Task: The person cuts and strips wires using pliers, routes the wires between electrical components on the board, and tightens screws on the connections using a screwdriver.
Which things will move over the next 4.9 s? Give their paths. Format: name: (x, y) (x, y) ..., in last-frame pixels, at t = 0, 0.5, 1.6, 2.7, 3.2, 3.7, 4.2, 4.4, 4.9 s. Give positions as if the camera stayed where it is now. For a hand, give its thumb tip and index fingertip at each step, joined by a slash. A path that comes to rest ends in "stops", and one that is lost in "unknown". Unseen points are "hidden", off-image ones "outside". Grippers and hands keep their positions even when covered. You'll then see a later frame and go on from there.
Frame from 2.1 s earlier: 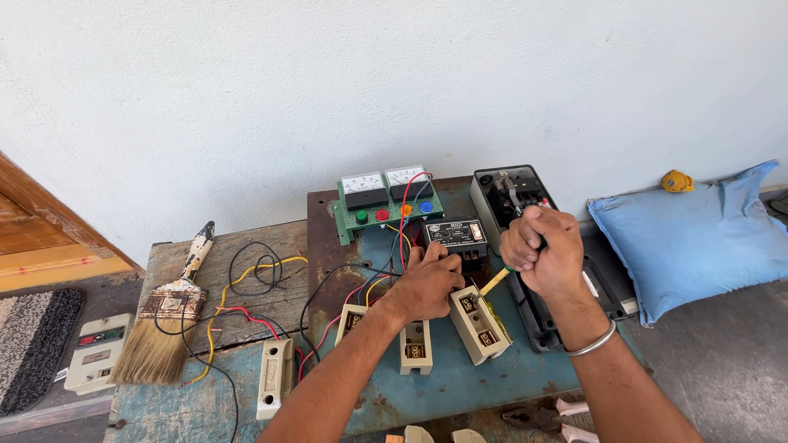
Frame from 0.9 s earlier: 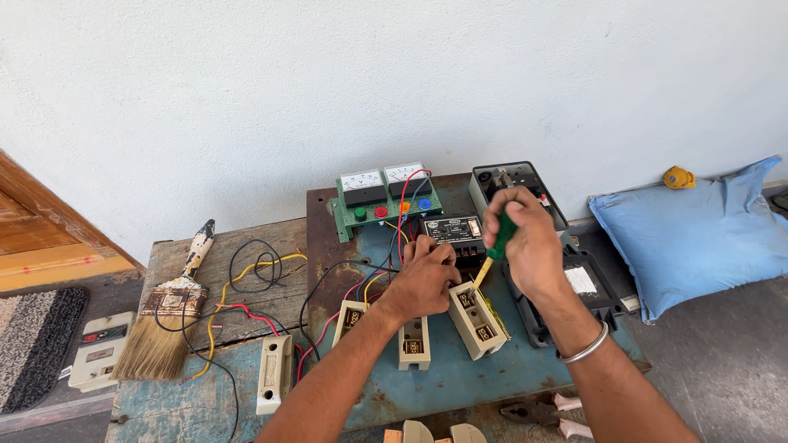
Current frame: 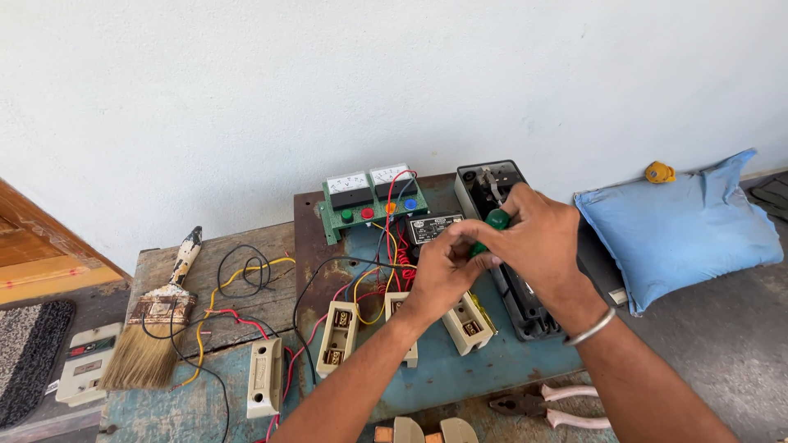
green-handled screwdriver: (489, 231) (487, 229) (549, 382) hidden hidden hidden (462, 216) (489, 242) (446, 251)
black wire: (318, 271) (318, 271) (336, 267) (491, 290) (502, 308) (437, 395) (414, 365) stops
yellow wire: (364, 276) (364, 276) (364, 276) (364, 276) (364, 276) (364, 276) (418, 287) (416, 280) (437, 232)
left hand: (494, 256)/(492, 237) (480, 256)/(475, 235) (347, 284)/(338, 255) (571, 333)/(570, 330) (595, 403)/(600, 383) (410, 335)/(399, 317) (400, 272)/(399, 266) (399, 257)/(396, 252) (416, 222)/(415, 220)
right hand: (466, 225)/(508, 219) (470, 225)/(493, 211) (574, 360)/(566, 338) unknown

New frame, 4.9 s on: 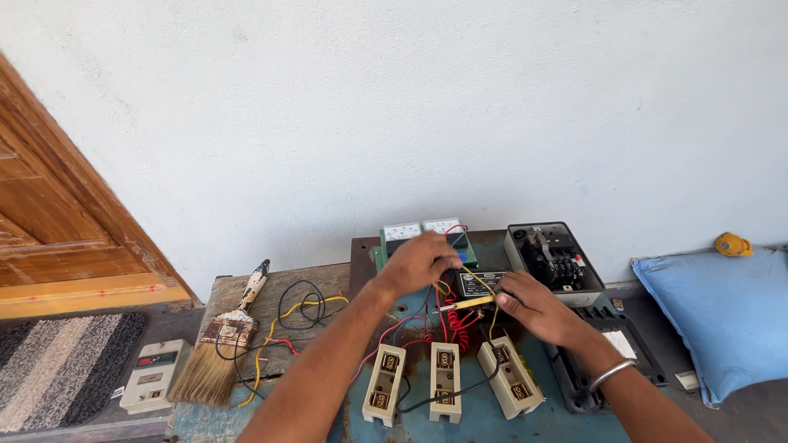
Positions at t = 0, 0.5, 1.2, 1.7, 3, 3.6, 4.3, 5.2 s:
green-handled screwdriver: (485, 299) (487, 285) (471, 299) (495, 307) (483, 312) (567, 319) (566, 324) (577, 316)
yellow wire: (479, 281) (488, 311) (474, 323) (463, 333) (448, 292) (423, 274) (480, 315) (407, 297)
left hand: (457, 268)/(457, 266) (459, 348)/(463, 342) (456, 366)/(454, 360) (449, 378)/(458, 368) (441, 278)/(437, 275) (452, 327)/(446, 312) (470, 321)/(466, 328) (469, 330)/(471, 317)
right hand: (496, 296)/(500, 301) (498, 289)/(518, 309) (484, 298)/(498, 301) (506, 304)/(517, 303) (480, 326)/(470, 304) (475, 318)/(493, 320) (481, 313)/(494, 310) (488, 315)/(498, 311)

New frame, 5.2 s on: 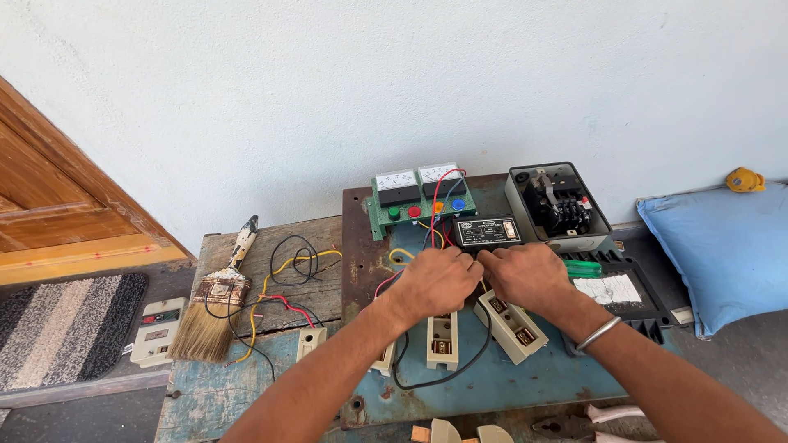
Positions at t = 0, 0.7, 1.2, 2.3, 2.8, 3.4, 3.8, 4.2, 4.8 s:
yellow wire: (400, 255) (478, 263) (403, 276) (482, 261) (405, 252) (481, 263) (475, 257) (479, 268) (479, 264)
left hand: (465, 286)/(467, 273) (463, 272)/(468, 271) (462, 289)/(467, 278) (470, 285)/(475, 279) (459, 280)/(469, 269) (473, 268)/(471, 266) (466, 284)/(471, 276) (467, 258)/(470, 258) (468, 278)/(473, 274)

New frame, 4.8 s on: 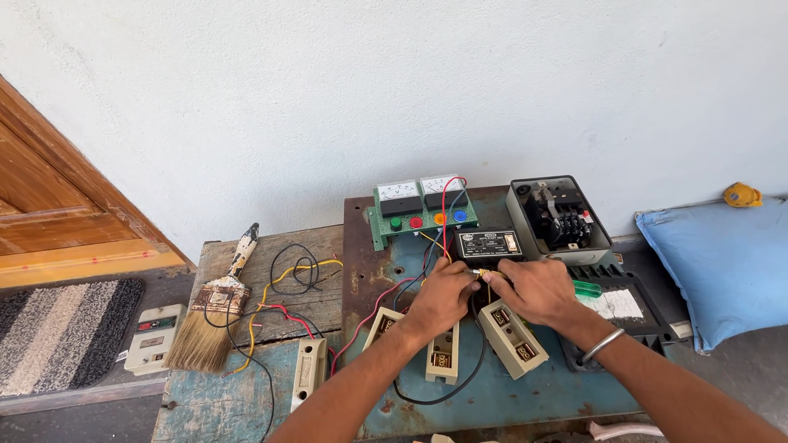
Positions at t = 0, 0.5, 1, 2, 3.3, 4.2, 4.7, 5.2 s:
green-handled screwdriver: (584, 288) (594, 281) (585, 282) (587, 272) (592, 286) stops
yellow wire: (483, 274) (432, 250) (481, 283) (479, 279) (485, 278) (480, 273) (480, 266) (481, 280)
left hand: (471, 288)/(476, 284) (468, 286)/(472, 281) (468, 273)/(476, 270) (461, 279)/(468, 274) (464, 283)/(463, 278) (464, 277)/(472, 271) (466, 290)/(467, 287) (466, 267)/(470, 266)

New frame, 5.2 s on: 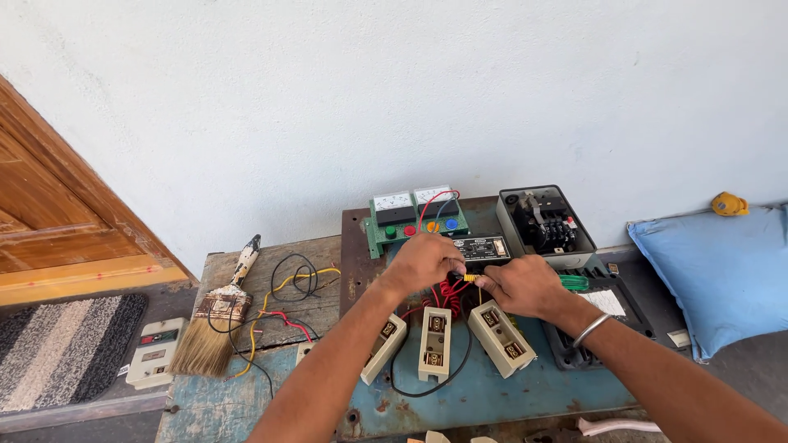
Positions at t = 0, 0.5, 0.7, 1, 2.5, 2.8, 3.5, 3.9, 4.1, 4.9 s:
green-handled screwdriver: (571, 283) (571, 283) (571, 286) (573, 280) (569, 286) (572, 280) (559, 271) (560, 271) (558, 272) (570, 286)
left hand: (456, 266)/(460, 266) (463, 275)/(462, 275) (462, 282)/(462, 282) (452, 281)/(452, 276) (457, 283)/(459, 284) (450, 283)/(448, 281) (450, 273)/(456, 269) (451, 277)/(455, 274) (453, 280)/(453, 284) (443, 278)/(443, 269)
right hand: (476, 282)/(498, 286) (480, 269)/(499, 275) (479, 269)/(498, 277) (479, 276)/(497, 279) (477, 270)/(496, 276) (474, 273)/(495, 279) (475, 276)/(494, 281) (475, 271)/(492, 275) (472, 269)/(488, 274) (471, 272)/(494, 280)

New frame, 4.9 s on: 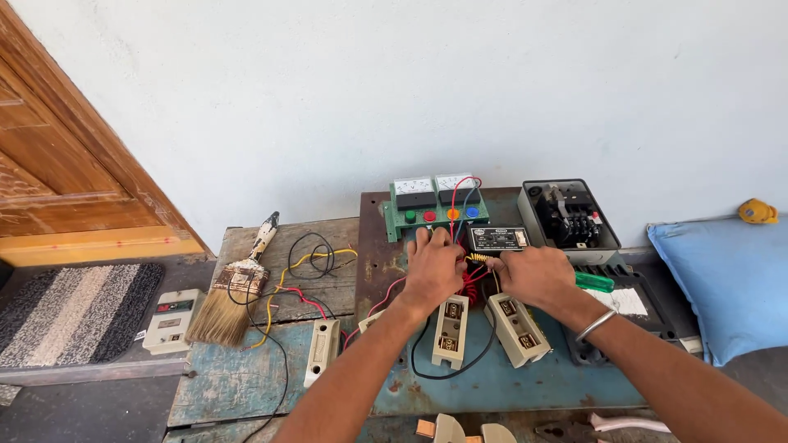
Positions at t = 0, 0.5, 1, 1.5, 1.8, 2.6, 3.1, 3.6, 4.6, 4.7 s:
green-handled screwdriver: (591, 282) (591, 276) (581, 272) (580, 278) (580, 264) (579, 261) (577, 271) (577, 280) (567, 274) (565, 272)
right hand: (490, 263)/(512, 272) (490, 263)/(513, 272) (487, 266)/(507, 274) (487, 258)/(504, 267) (486, 266)/(504, 266) (490, 270)/(496, 257) (478, 267)/(471, 250) (483, 261)/(477, 245) (475, 271)/(470, 259) (473, 267)/(470, 257)

